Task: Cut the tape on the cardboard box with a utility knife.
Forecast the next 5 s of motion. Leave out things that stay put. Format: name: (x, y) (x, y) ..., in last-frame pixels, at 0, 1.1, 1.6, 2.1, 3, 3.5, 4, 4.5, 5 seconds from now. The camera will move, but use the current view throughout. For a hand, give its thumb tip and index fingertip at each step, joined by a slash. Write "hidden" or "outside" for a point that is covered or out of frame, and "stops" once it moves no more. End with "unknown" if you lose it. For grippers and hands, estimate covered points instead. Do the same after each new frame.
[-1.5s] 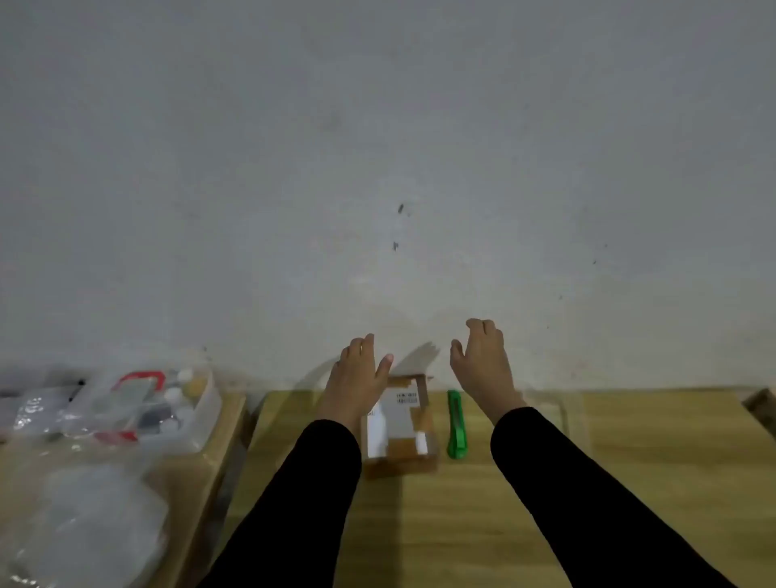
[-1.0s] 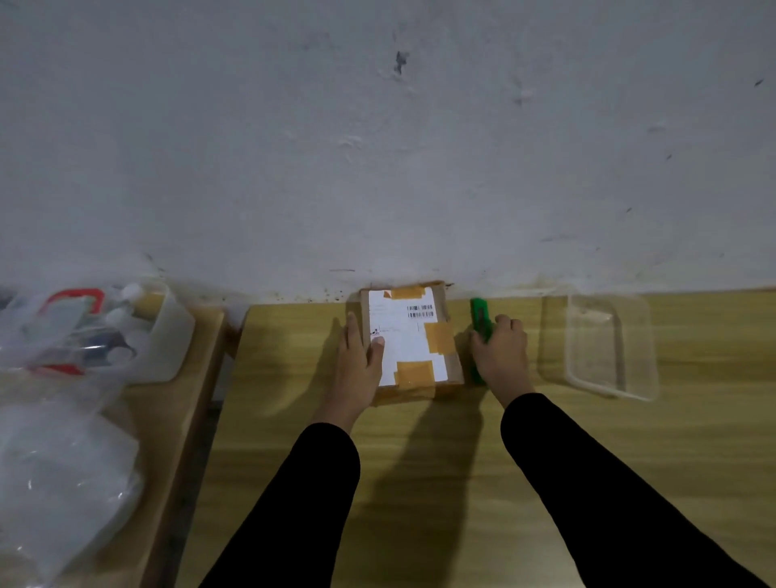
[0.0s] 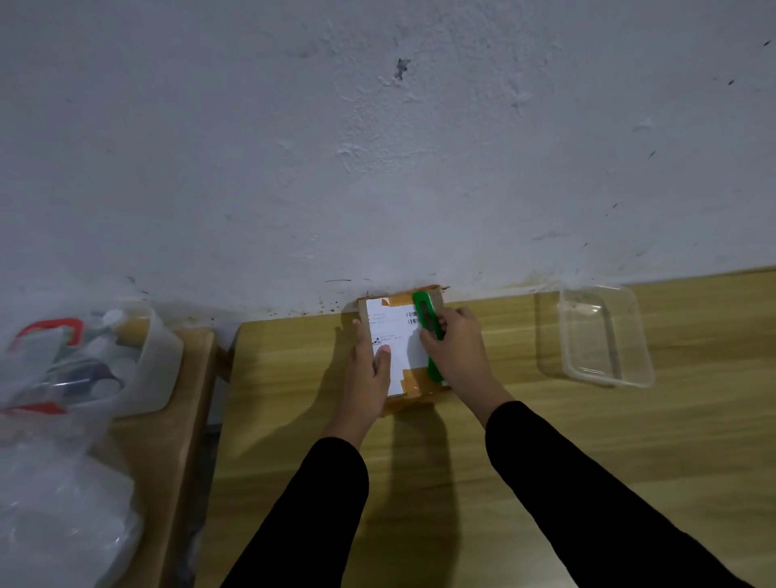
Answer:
cardboard box with white label: (406, 347) (496, 467) (502, 459) (480, 428) (463, 397) (460, 400) (463, 400) (464, 420) (498, 449)
green utility knife: (429, 332) (524, 462) (556, 422) (543, 382) (541, 382) (531, 372) (576, 418) (572, 412) (600, 414)
left hand: (386, 345)/(357, 315) (459, 448)/(425, 407) (457, 441)/(424, 402) (432, 400)/(404, 369) (418, 385)/(380, 359) (418, 387)/(380, 360) (416, 386)/(377, 362) (425, 402)/(380, 367) (482, 458)/(424, 434)
right hand: (425, 324)/(437, 308) (495, 458)/(536, 405) (542, 427)/(551, 380) (532, 399)/(541, 346) (535, 381)/(524, 356) (529, 371)/(513, 357) (578, 417)/(555, 391) (572, 412)/(556, 385) (594, 410)/(576, 381)

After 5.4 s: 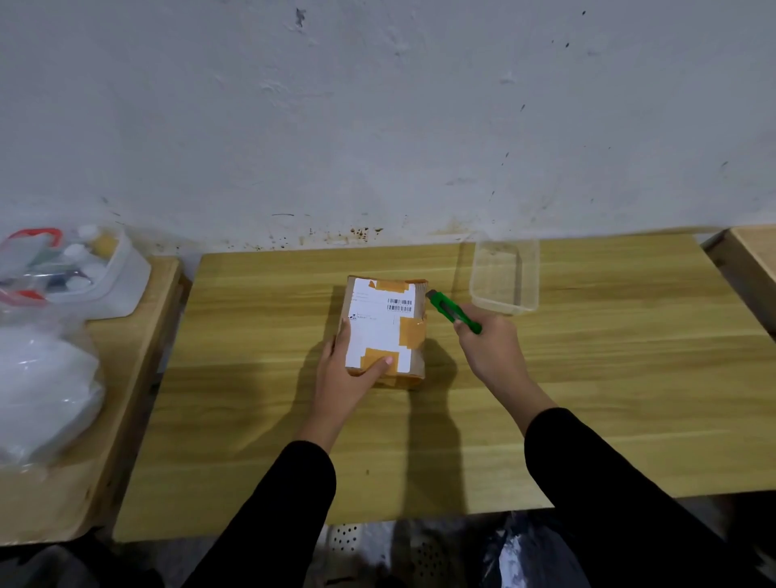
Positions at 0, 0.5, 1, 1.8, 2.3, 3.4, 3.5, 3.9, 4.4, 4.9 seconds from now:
cardboard box with white label: (383, 329) (383, 326) (384, 324) (385, 323) (384, 322) (383, 318) (385, 318) (382, 311) (371, 299) (372, 300)
green utility knife: (455, 313) (448, 313) (458, 332) (454, 319) (452, 323) (461, 318) (456, 312) (451, 291) (457, 295) (448, 289)
left hand: (390, 355)/(343, 316) (391, 351)/(342, 314) (394, 344)/(343, 314) (398, 344)/(345, 316) (398, 343)/(344, 315) (371, 303)/(344, 273) (380, 300)/(360, 265) (380, 286)/(370, 256) (354, 306)/(322, 285) (359, 305)/(327, 280)
right hand: (462, 320)/(454, 303) (455, 319)/(446, 302) (470, 337)/(458, 322) (464, 327)/(454, 308) (463, 329)/(448, 325) (470, 326)/(466, 307) (464, 321)/(462, 303) (457, 299)/(458, 283) (463, 302)/(457, 286) (455, 293)/(453, 278)

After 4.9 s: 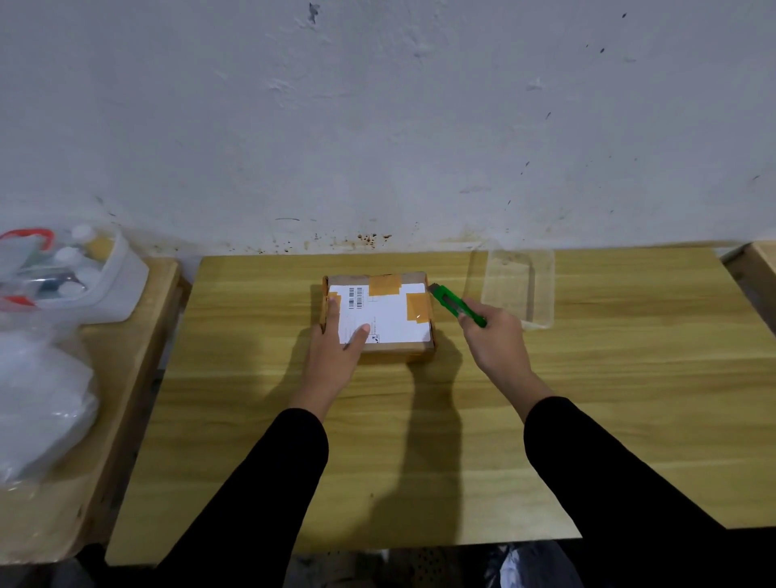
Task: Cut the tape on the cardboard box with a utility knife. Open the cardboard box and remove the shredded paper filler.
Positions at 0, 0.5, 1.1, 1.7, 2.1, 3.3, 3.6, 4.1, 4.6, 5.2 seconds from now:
cardboard box with white label: (378, 315) (379, 315) (379, 314) (376, 313) (375, 314) (347, 305) (345, 302) (349, 298) (349, 295) (339, 334)
green utility knife: (458, 307) (459, 302) (452, 298) (451, 315) (467, 356) (441, 300) (427, 284) (423, 273) (427, 282) (427, 282)
left hand: (365, 321)/(332, 293) (366, 322)/(332, 294) (365, 323)/(331, 295) (361, 321)/(325, 296) (359, 322)/(326, 298) (297, 287)/(283, 270) (319, 288)/(290, 274) (322, 272)/(298, 249) (305, 302)/(287, 286) (274, 352)/(253, 349)
right hand: (466, 312)/(463, 295) (467, 312)/(468, 292) (461, 307)/(454, 294) (465, 322)/(449, 324) (476, 362)/(464, 342) (445, 310)/(451, 291) (431, 292)/(438, 275) (429, 281)/(438, 269) (380, 252)/(375, 240) (377, 334)/(391, 315)

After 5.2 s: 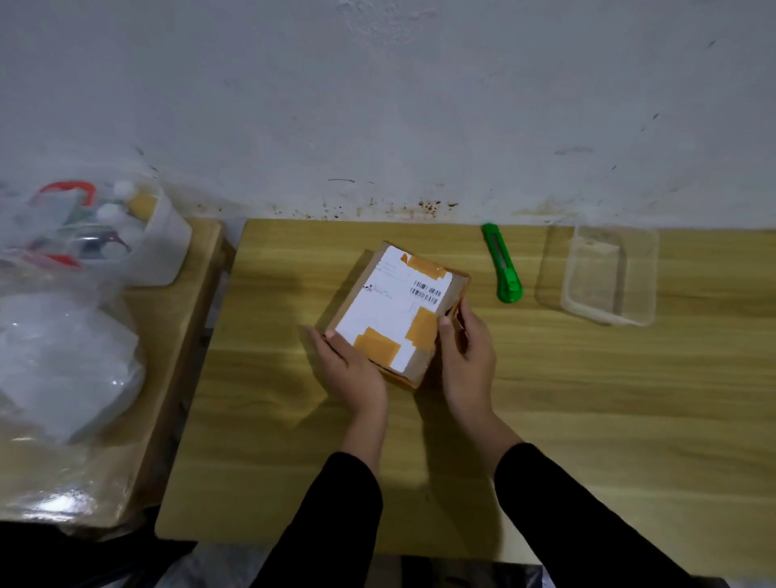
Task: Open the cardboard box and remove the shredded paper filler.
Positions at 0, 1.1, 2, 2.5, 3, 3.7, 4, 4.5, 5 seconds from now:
cardboard box with white label: (396, 313) (417, 317) (436, 305) (445, 326) stops
white shredded paper filler: hidden (416, 334) (416, 334) (416, 334) (449, 355) (437, 348) (437, 349) (440, 351) (451, 330)
left hand: (329, 331)/(305, 325) (347, 305)/(340, 285) (369, 306)/(364, 285) (379, 320)/(374, 299) (426, 385)/(436, 295) (422, 373)/(427, 313) (416, 369)/(422, 325) (416, 363)/(423, 326) (424, 347)/(429, 295)
right hand: (445, 319)/(460, 297) (462, 315)/(460, 312) (477, 232)/(491, 207) (497, 276)/(503, 257) (449, 393)/(448, 312) (427, 387)/(434, 312) (436, 375)/(439, 321) (439, 369)/(438, 311) (434, 359)/(443, 276)

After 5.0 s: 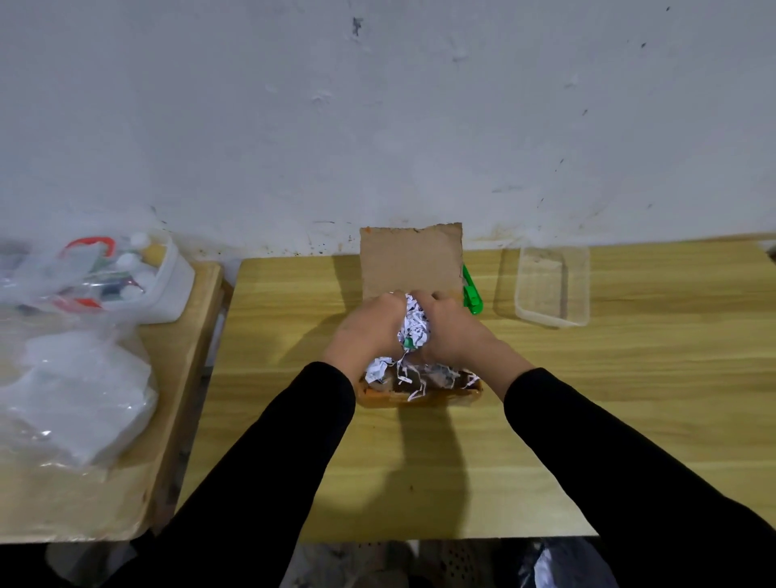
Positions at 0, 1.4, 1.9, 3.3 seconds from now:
white shredded paper filler: (413, 335) (623, 409) (635, 419) (586, 392)
green test tube pack on cardboard: hidden hidden (656, 437) (618, 419)
left hand: (398, 353)/(399, 311) (593, 416)/(604, 357) (612, 396)/(615, 355) (355, 335)/(351, 314)
right hand: (406, 363)/(410, 295) (614, 436)/(626, 365) (647, 396)/(644, 364) (389, 380)/(371, 357)

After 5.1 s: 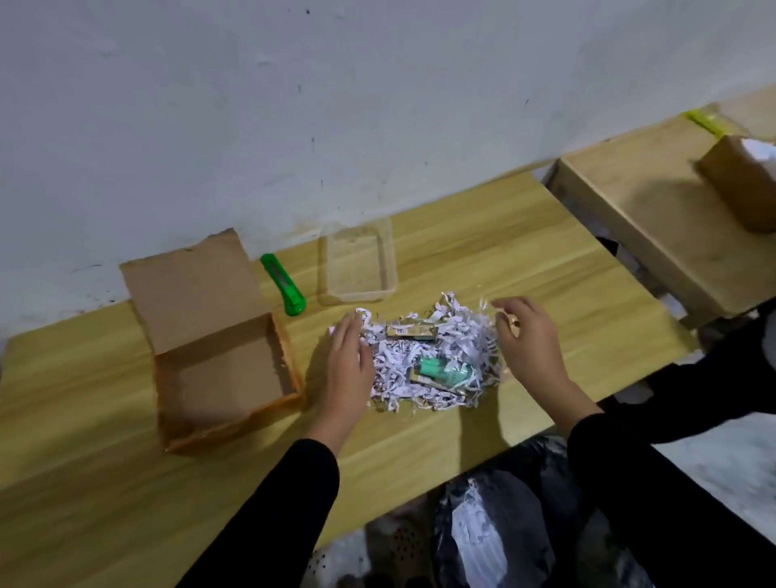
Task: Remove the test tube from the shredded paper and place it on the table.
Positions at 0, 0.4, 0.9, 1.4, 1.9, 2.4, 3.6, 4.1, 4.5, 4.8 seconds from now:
green test tube pack on cardboard: (411, 329) (411, 329) (410, 326) (409, 324) (417, 246) (401, 241) (403, 249) stops
green test tube pack on cardboard: (444, 373) (444, 373) (444, 373) (444, 373) (444, 373) (444, 373) (444, 375) (469, 363) (466, 256) (452, 255)
left hand: (364, 338)/(359, 311) (384, 359)/(375, 325) (389, 357)/(375, 329) (390, 356)/(378, 328) (389, 351)/(376, 325) (387, 351)/(376, 327) (406, 363)/(417, 344) (413, 372)/(410, 339) (414, 368)/(410, 338) (411, 364)/(409, 348)
right hand: (501, 316)/(492, 304) (493, 354)/(479, 335) (417, 331)/(413, 308) (413, 340)/(413, 310) (414, 256)/(429, 243) (398, 240)/(405, 232) (439, 379)/(443, 362) (469, 382)/(478, 344) (461, 270)/(474, 259) (446, 260)/(459, 259)

